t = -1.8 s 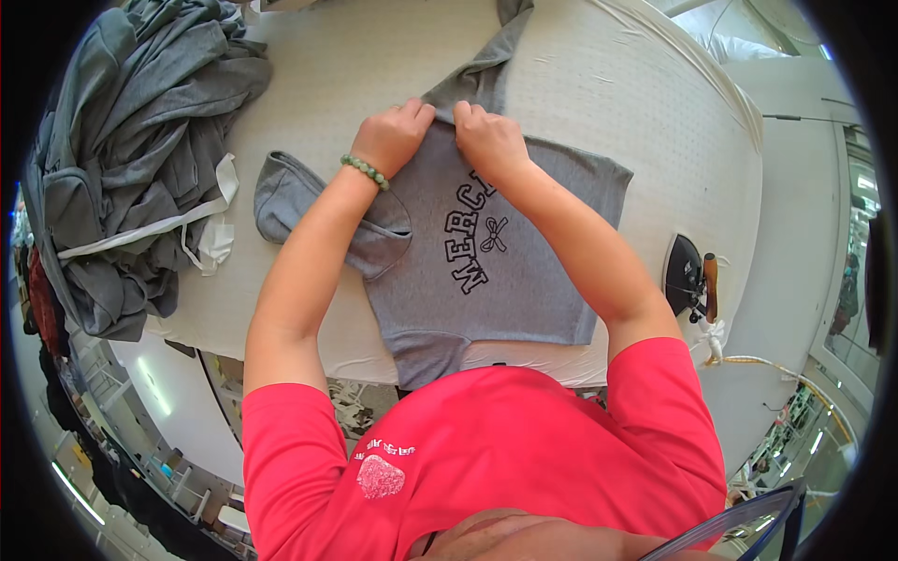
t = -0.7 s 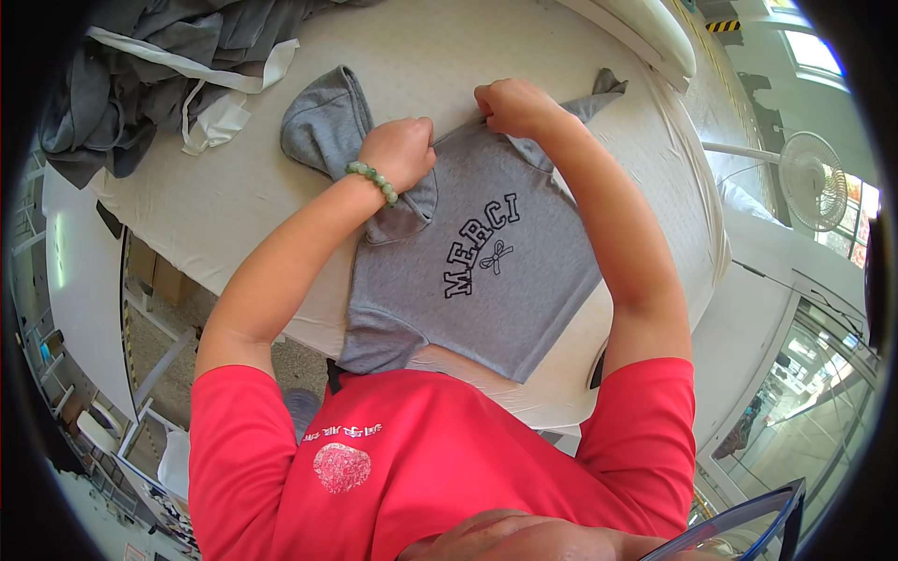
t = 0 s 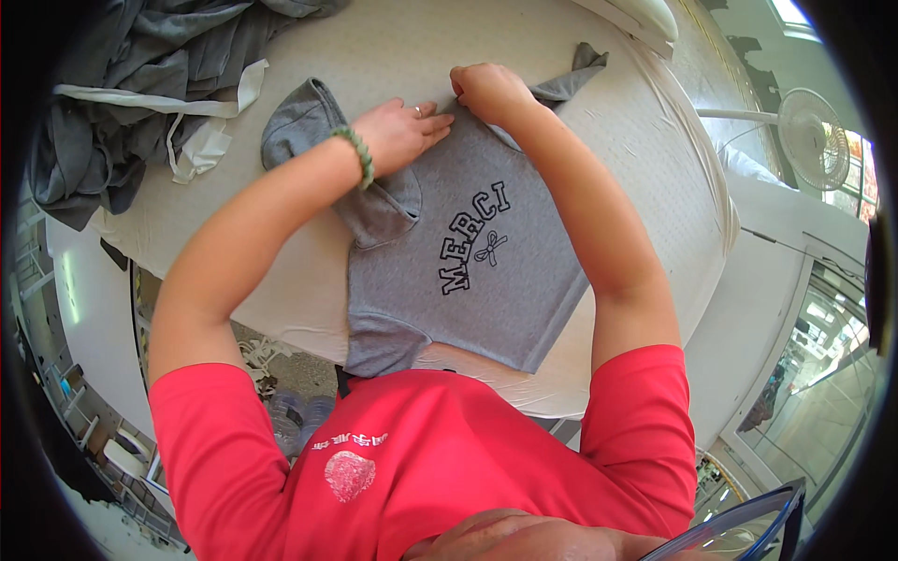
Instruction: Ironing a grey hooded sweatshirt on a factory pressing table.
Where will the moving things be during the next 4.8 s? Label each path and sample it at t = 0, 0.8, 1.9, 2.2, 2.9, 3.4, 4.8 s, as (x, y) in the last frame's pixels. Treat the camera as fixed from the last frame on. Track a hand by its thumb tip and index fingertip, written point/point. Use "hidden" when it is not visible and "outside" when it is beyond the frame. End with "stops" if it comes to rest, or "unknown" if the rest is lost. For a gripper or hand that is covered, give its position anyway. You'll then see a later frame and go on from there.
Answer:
black steam iron with wooden handle: (662, 337) (662, 337) (636, 345) (607, 305) (441, 139) (440, 186) (451, 432)
left hand: (412, 141)/(439, 119) (391, 144)/(447, 106) (390, 143)/(448, 102) (392, 141)/(450, 101) (392, 150)/(417, 126) (371, 289)/(379, 261) (335, 352)/(333, 354)
right hand: (469, 95)/(463, 88) (440, 169)/(467, 126) (639, 339)/(655, 339) (612, 282)/(616, 298) (465, 116)/(491, 131) (467, 148)/(495, 145) (490, 352)/(493, 325)

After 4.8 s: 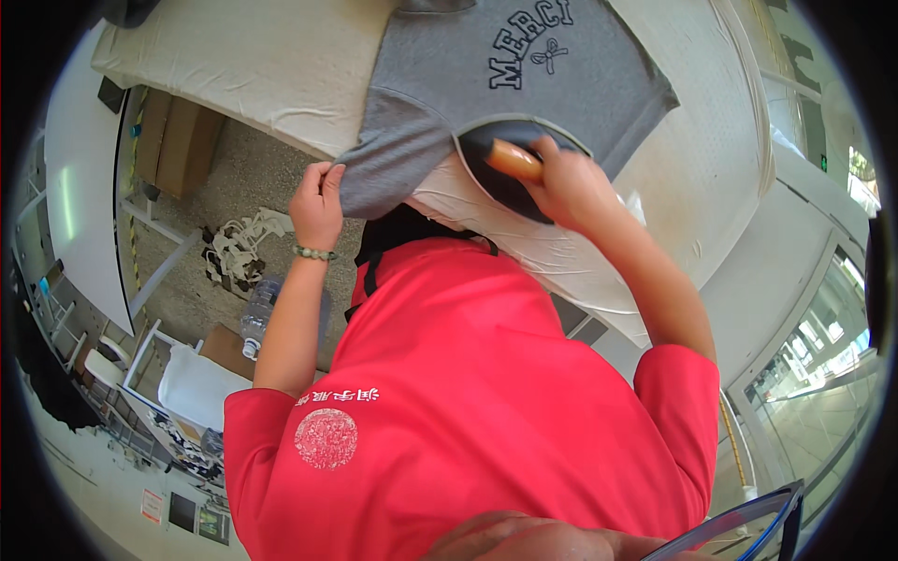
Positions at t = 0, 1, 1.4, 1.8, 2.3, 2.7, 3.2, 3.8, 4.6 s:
grey MERCI hoodie: (522, 50) (546, 38) stops
black steam iron with wooden handle: (519, 165) (623, 250) (617, 231) (608, 166) (668, 64) (663, 47) (587, 221) (583, 229) (666, 180)
left hand: (336, 166)/(331, 172) (522, 210)/(548, 206) (598, 150)/(626, 131) (629, 96)/(654, 87) (560, 42)/(588, 14) (527, 39)/outside (583, 103)/(611, 68) unknown
right hand: (532, 178)/(538, 149) (622, 251)/(636, 240) (596, 250)/(624, 228) (592, 199)/(607, 172) (661, 80)/(664, 69) (651, 46)/(661, 58) (591, 254)/(603, 224) (583, 235)/(601, 231) (670, 171)/(667, 181)

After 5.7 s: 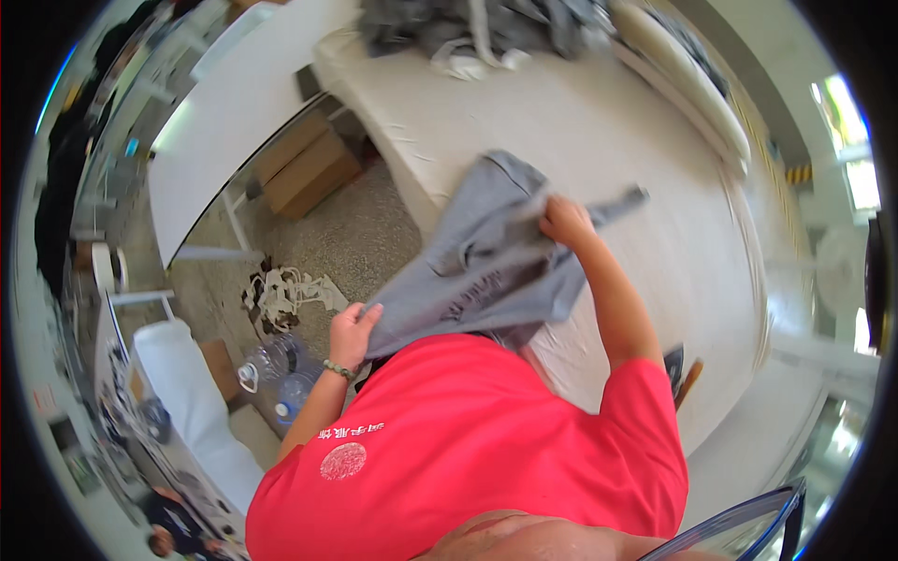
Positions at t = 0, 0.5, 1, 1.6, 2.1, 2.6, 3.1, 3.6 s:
grey MERCI hoodie: (477, 273) (438, 232) (209, 118) (187, 162) (213, 157) (206, 145) stops
left hand: (378, 306)/(377, 319) (334, 240)/(332, 244) (145, 216)/(139, 214) (146, 201)/(140, 198) (203, 206)/(196, 193) (214, 166)/(211, 146) (212, 163)/(207, 147) (189, 253)/(179, 266)
right hand: (544, 217)/(550, 211) (516, 177)/(532, 180) (271, 33)/(275, 25) (210, 76)/(211, 66) (254, 151)/(258, 128) (235, 167)/(233, 143) (242, 162)/(241, 145) (331, 223)/(344, 224)

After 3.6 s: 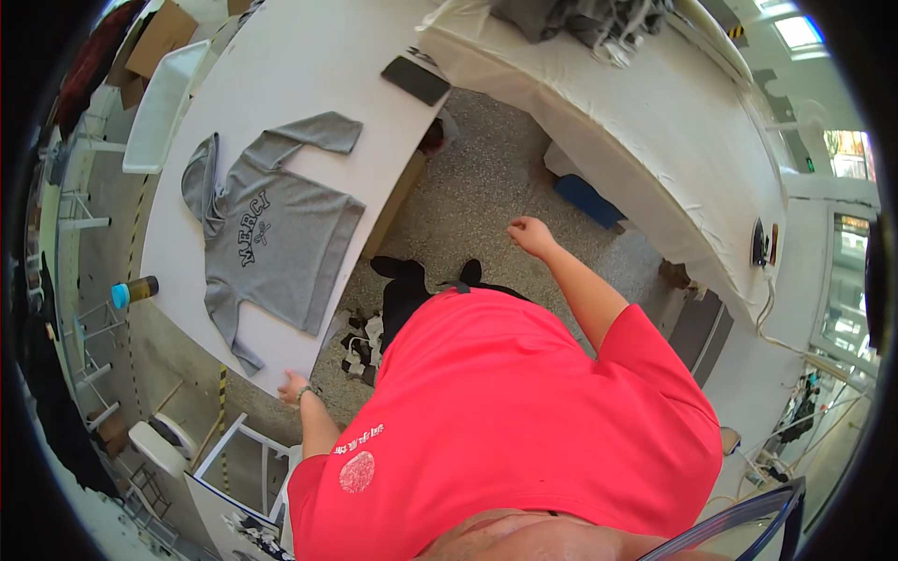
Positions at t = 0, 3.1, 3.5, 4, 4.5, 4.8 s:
right hand: (510, 233)/(514, 228) (787, 201)/(788, 193) unknown

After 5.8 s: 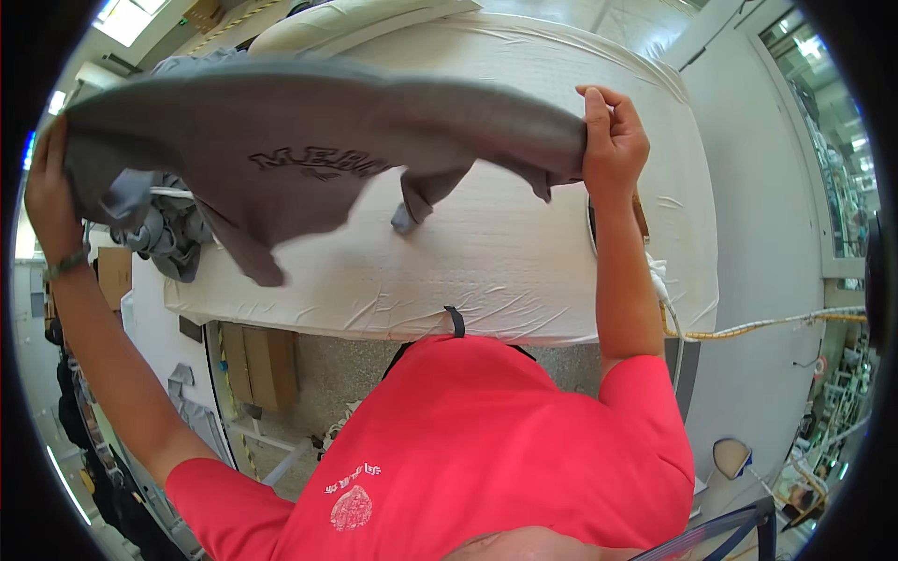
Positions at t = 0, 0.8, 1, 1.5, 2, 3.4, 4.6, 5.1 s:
grey MERCI hoodie: (323, 147) (378, 226) (384, 225) (413, 192) (416, 261) (282, 201) (363, 229) (371, 243)
right hand: (595, 95)/(579, 96) (520, 251)/(526, 242) (509, 251)/(516, 247) (628, 124)/(634, 106) (631, 190)/(629, 187) (436, 99)/(429, 85) (529, 204)/(527, 201) (500, 194)/(509, 184)

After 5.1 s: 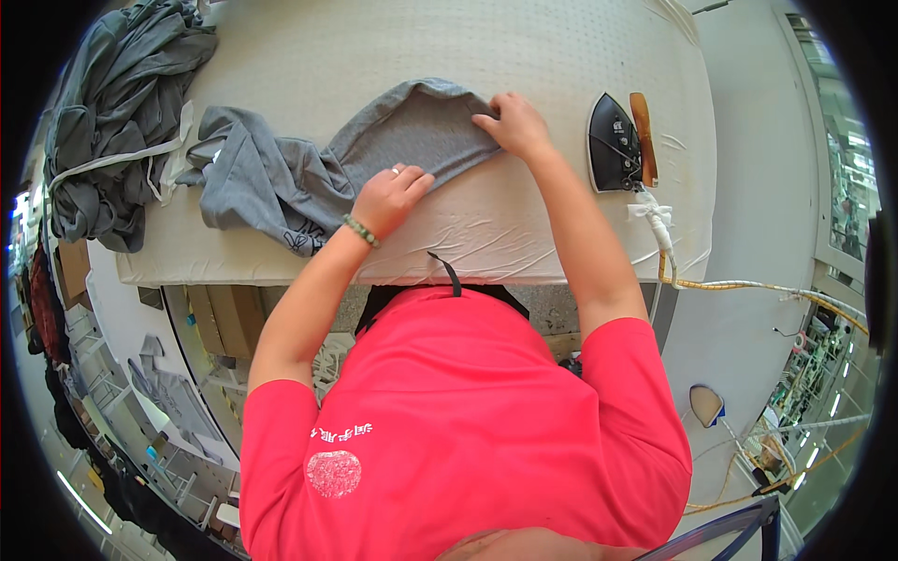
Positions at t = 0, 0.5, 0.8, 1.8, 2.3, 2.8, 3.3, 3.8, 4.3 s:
black steam iron with wooden handle: (617, 143) (617, 143) (617, 143) (617, 143) (617, 143) (617, 143) (617, 143) (614, 146) (530, 177)
left hand: (412, 193)/(424, 180) (438, 179)/(447, 145) (464, 199)/(477, 159) (409, 168)/(410, 145) (407, 102)/(389, 90) (341, 138)/(342, 126) (478, 176)/(495, 137) (475, 209)/(483, 164) (435, 235)/(433, 196)
right hand: (484, 113)/(495, 102) (489, 115)/(502, 107) (482, 173)/(480, 146) (456, 162)/(467, 124) (420, 158)/(438, 115) (380, 195)/(375, 153) (507, 151)/(519, 145) (624, 151)/(653, 139) (541, 164)/(551, 151)

